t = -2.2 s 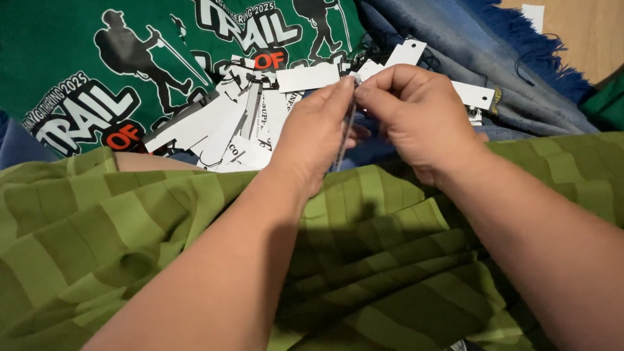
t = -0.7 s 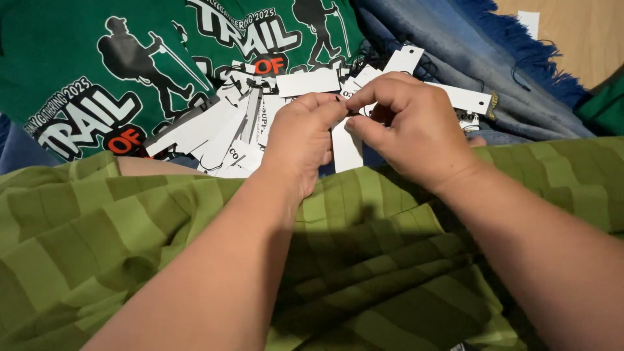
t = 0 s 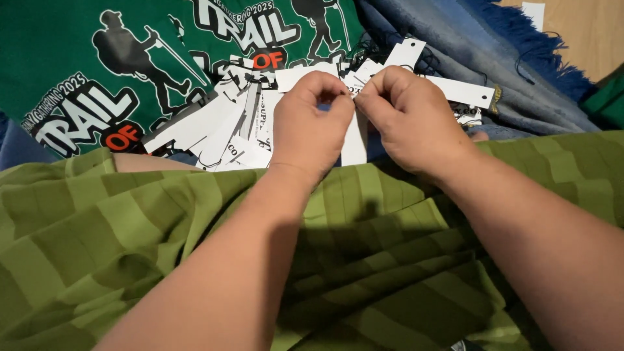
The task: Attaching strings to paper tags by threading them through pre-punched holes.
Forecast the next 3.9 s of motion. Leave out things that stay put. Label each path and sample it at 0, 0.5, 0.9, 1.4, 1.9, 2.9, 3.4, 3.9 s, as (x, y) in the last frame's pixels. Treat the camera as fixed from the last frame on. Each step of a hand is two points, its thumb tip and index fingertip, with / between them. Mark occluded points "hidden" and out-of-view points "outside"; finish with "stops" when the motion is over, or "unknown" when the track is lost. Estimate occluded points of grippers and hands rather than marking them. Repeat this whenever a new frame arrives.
white paper tag with black string: (355, 135) (372, 143) (356, 92) (247, 82) (246, 98) stops
white paper tag: hidden hidden hidden hidden (379, 96) (333, 121) (360, 129) (329, 125)
thin black string: hidden hidden hidden hidden hidden (390, 72) (408, 49) (402, 91)
left hand: (341, 104)/(346, 98) (362, 119)/(364, 109) (340, 121)/(342, 107) (268, 98)/(240, 67) (364, 112)/(365, 105) (336, 98)/(346, 92) (366, 125)/(372, 95) (333, 110)/(335, 97)
right hand: (364, 101)/(366, 112) (382, 95)/(376, 107) (399, 73)/(393, 75) (388, 136)/(388, 104) (398, 92)/(385, 82) (411, 58)/(402, 55) (429, 24)/(414, 23) (429, 101)/(420, 87)

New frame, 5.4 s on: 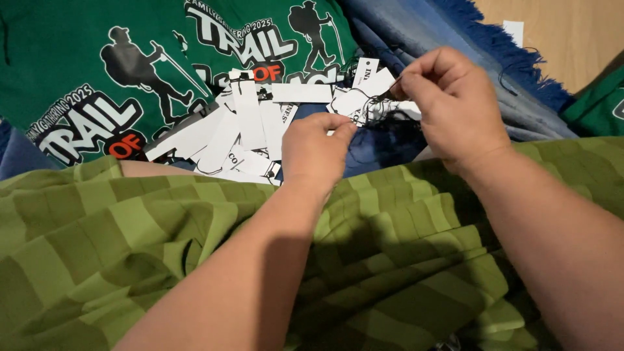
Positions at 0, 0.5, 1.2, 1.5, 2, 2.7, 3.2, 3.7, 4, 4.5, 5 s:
white paper tag: (331, 133) (333, 133) (333, 153) (336, 160) (331, 155) (331, 158) (332, 154) (333, 162) (333, 165) (331, 157) (334, 159)
thin black string: (378, 99) (365, 131) (358, 143) (346, 153) (365, 139) (370, 153) (340, 141) (343, 139) (344, 138) (340, 131) (344, 127)
left hand: (348, 129)/(348, 130) (349, 125)/(353, 125) (350, 150)/(356, 146) (346, 157)/(354, 159) (344, 157)/(347, 156) (343, 158)/(346, 162) (337, 155)/(344, 155) (328, 147)/(336, 141) (332, 146)/(335, 145) (327, 136)/(326, 123) (333, 131)/(339, 125)
right hand: (408, 82)/(405, 83) (404, 108)/(395, 80) (363, 141)/(345, 115) (351, 158)/(343, 154) (384, 123)/(381, 123) (422, 108)/(416, 89) (353, 148)/(344, 148) (360, 140)/(359, 139) (354, 145)/(352, 146) (351, 140)/(352, 141) (351, 133)/(354, 139)

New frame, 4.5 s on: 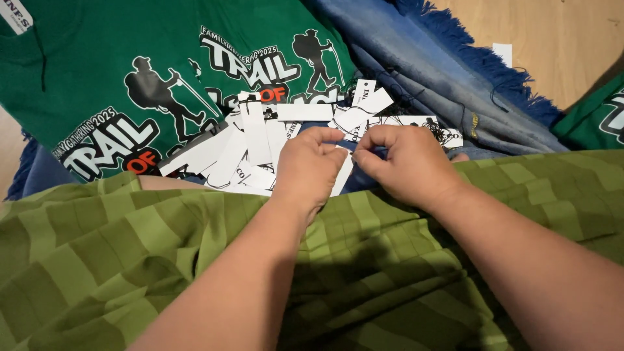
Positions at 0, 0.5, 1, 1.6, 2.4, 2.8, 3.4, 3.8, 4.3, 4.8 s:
white paper tag: (342, 174) (346, 175) (344, 176) (350, 171) (337, 164) (345, 173) (338, 160) (338, 169) (340, 159) (337, 165)
thin black string: (351, 148) (355, 145) (360, 142) (365, 139) hidden hidden (345, 131) (348, 143) (348, 138) (347, 133)
left hand: (339, 153)/(338, 140) (344, 149)/(351, 142) (334, 155)/(339, 131) (368, 146)/(362, 143) (343, 135)/(347, 137) (360, 138)/(361, 141) (342, 139)/(340, 125) (347, 135)/(349, 142) (356, 122)/(359, 129) (341, 131)/(343, 128)
right hand: (362, 157)/(363, 158) (362, 151)/(366, 156) (350, 152)/(350, 132) (366, 151)/(364, 145) (407, 131)/(403, 107) (357, 133)/(353, 140) (354, 141)/(356, 139) (356, 145)/(356, 146) (348, 136)/(347, 141) (353, 145)/(351, 144)

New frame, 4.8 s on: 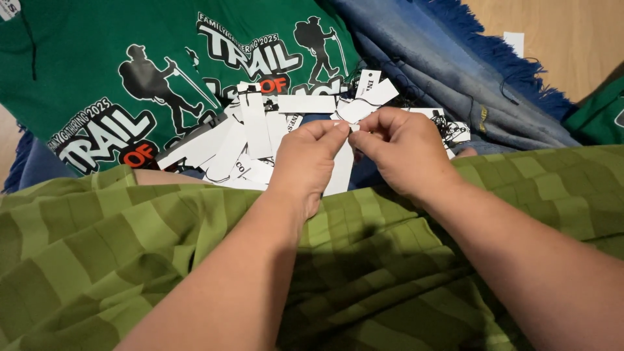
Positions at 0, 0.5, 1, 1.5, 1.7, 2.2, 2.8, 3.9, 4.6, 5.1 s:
white paper tag: (340, 162) (339, 156) (349, 153) (350, 155) (351, 154) (349, 165) (349, 161) (346, 158) (353, 163) (348, 159)
thin black string: (351, 129) (348, 125) (358, 121) (362, 123) (363, 123) (361, 125) (359, 129) (352, 136) (359, 134) (358, 132)
left hand: (345, 127)/(346, 124) (332, 124)/(333, 118) (344, 120)/(348, 114) (346, 121)/(354, 124) (344, 121)/(352, 123) (366, 122)/(368, 136) (353, 128)/(351, 129) (343, 123)/(343, 124) (352, 134)/(355, 128) (350, 127)/(337, 124)
right hand: (357, 141)/(355, 140) (360, 134)/(360, 136) (369, 129)/(367, 131) (375, 128)/(369, 129) (375, 129)/(370, 130) (366, 133)/(358, 136) (368, 137)/(365, 142) (363, 139)/(359, 145) (369, 140)/(368, 145) (364, 137)/(360, 143)

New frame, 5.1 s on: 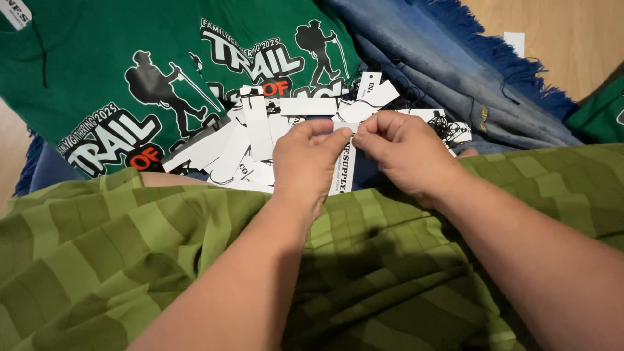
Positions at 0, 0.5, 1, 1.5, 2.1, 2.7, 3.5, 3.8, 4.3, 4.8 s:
white paper tag: (344, 161) (345, 164) (345, 164) (351, 164) (354, 160) (356, 163) (371, 154) (363, 149) (326, 99) (225, 110)
thin black string: (353, 135) (347, 131) (349, 124) (349, 134) (343, 126) (337, 124) (356, 121) (346, 115) (277, 98) (208, 80)
left hand: (346, 129)/(332, 126) (340, 128)/(350, 133) (351, 138)/(354, 137) (342, 131)/(344, 132) (343, 122)/(345, 132) (341, 125)/(342, 120) (348, 130)/(348, 128) (340, 137)/(341, 132) (318, 132)/(326, 130) (283, 121)/(259, 109)
right hand: (359, 139)/(356, 146) (364, 140)/(363, 146) (361, 130)/(360, 135) (347, 144)/(343, 129) (346, 135)/(351, 137) (346, 138)/(356, 141) (369, 123)/(377, 129) (362, 129)/(371, 107) (376, 119)/(375, 122) (387, 150)/(378, 128)

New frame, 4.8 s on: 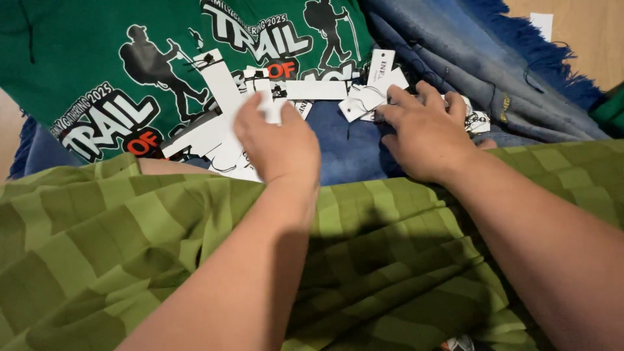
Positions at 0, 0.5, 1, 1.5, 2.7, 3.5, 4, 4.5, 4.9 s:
white paper tag: hidden (366, 137) (365, 125) (352, 109) (336, 141) (363, 111) (369, 107) (377, 113) (382, 117)
thin black string: hidden hidden (384, 104) (383, 106) (419, 96) (389, 98) (391, 88) (405, 80) (404, 79)
left hand: (285, 107)/(261, 95) (362, 141)/(362, 135) (376, 160)/(373, 123) (359, 128)/(352, 110) (336, 130)/(337, 139) (340, 104)/(339, 113) (350, 112)/(347, 120) (364, 116)/(364, 124) (374, 122)/(373, 127)
right hand: (391, 139)/(382, 116) (372, 123)/(364, 108) (393, 103)/(387, 95) (394, 109)/(391, 101) (450, 56)/(459, 74) (396, 94)/(389, 94) (399, 91)/(394, 90) (413, 81)/(411, 80) (412, 80)/(411, 78)

